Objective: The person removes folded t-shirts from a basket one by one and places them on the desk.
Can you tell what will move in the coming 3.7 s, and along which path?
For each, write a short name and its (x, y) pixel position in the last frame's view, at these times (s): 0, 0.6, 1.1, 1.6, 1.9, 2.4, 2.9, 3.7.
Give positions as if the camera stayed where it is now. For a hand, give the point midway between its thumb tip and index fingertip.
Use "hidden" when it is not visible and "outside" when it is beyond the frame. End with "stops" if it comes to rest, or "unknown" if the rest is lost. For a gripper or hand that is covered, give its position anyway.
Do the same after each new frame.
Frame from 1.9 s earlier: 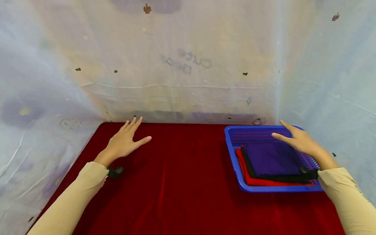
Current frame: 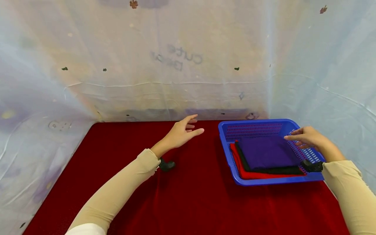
folded purple t-shirt: (268, 152) (268, 152) (268, 152) (268, 152) (269, 151) (270, 151) (272, 149) (276, 145)
left hand: (199, 122) (221, 129) (237, 138) (243, 141) (245, 143) (245, 146) (247, 146) (249, 140)
right hand: (288, 136) (288, 139) (285, 144) stops

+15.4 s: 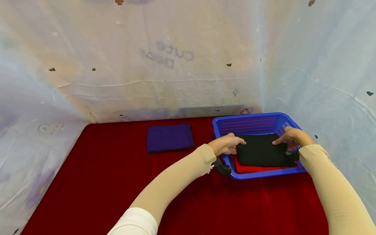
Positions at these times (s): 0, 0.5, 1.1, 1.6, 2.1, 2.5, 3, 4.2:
folded black t-shirt: (263, 151) (263, 151) (263, 149) (264, 149) (264, 149) (266, 147) (266, 143) (259, 136)
right hand: (278, 141) (277, 142) (279, 138) (279, 137) (279, 137) (278, 136) (276, 133) (275, 123)

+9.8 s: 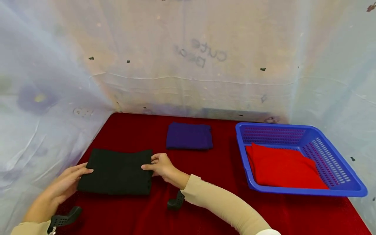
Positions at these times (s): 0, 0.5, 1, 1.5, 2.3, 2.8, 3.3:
left hand: (86, 168) (89, 169) (90, 174) (88, 167) (111, 142) (133, 133) unknown
right hand: (143, 163) (144, 166) (145, 170) (150, 163) (165, 145) (174, 138) unknown

